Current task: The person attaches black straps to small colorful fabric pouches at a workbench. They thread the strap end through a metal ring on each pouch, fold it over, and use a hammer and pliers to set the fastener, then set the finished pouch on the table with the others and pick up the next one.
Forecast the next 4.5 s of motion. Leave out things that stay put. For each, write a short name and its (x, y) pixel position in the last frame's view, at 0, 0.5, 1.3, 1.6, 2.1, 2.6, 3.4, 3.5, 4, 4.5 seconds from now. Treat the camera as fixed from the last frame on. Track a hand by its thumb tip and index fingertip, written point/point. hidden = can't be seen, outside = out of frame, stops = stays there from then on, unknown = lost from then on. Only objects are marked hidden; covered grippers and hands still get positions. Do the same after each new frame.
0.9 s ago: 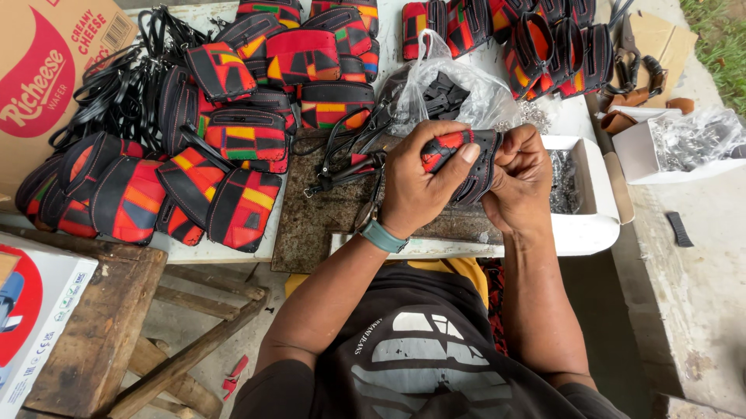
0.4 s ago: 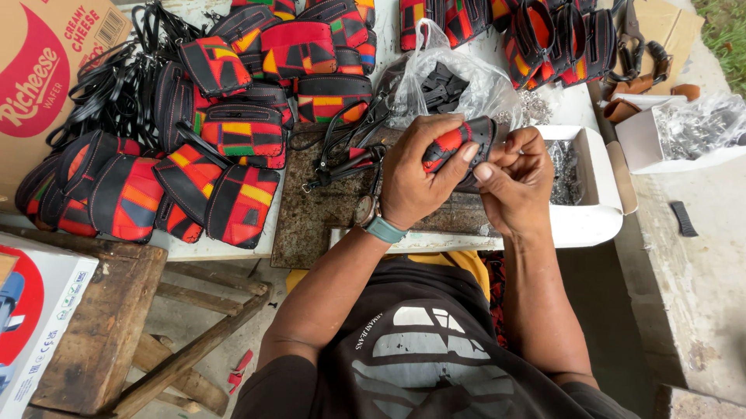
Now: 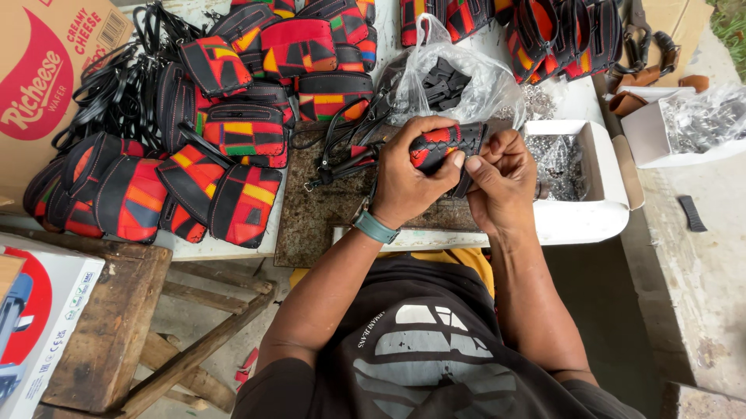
colorful fabric pouch with black trim: (452, 149) (438, 155) (423, 148) (417, 145) (442, 151) (454, 163) (442, 156) (443, 138) (429, 151) (329, 146)
left hand: (459, 157)/(448, 123) (449, 145)/(442, 124) (422, 136)/(419, 117) (420, 136)/(415, 116) (442, 143)/(435, 120) (457, 153)/(451, 132) (453, 147)/(444, 124) (454, 137)/(443, 109) (454, 82)/(443, 89) (319, 149)/(311, 134)
right hand: (472, 160)/(495, 149) (458, 172)/(480, 163) (525, 102)/(520, 95) (538, 79)/(533, 75) (473, 150)/(475, 144) (477, 156)/(507, 143) (462, 150)/(495, 141) (463, 132)/(497, 124) (458, 121)/(480, 68) (386, 139)/(406, 130)

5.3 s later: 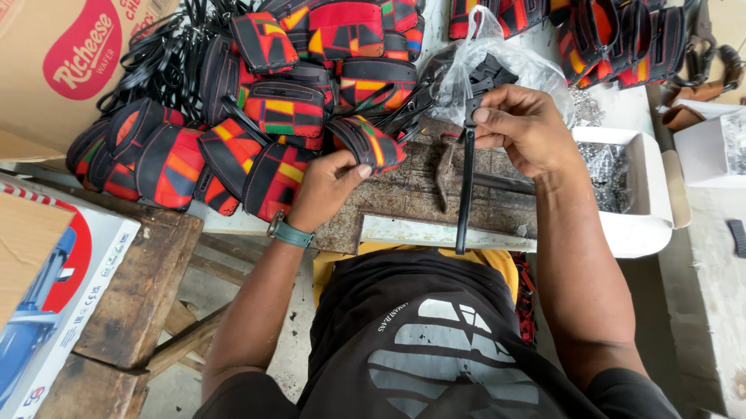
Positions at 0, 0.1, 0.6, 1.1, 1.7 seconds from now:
colorful fabric pouch with black trim: (367, 143) (380, 125) (436, 132) (435, 130) (431, 150)
black loop strap: (466, 186) (471, 189) (470, 217) (475, 233) (395, 232)
left hand: (371, 165)/(361, 172) (373, 150)/(364, 164) (424, 149)/(424, 149) (438, 164)/(438, 165) (420, 164)/(429, 152)
right hand: (481, 113)/(481, 107) (480, 124)/(480, 119) (454, 150)/(474, 145) (457, 160)/(482, 151) (573, 138)/(574, 138)

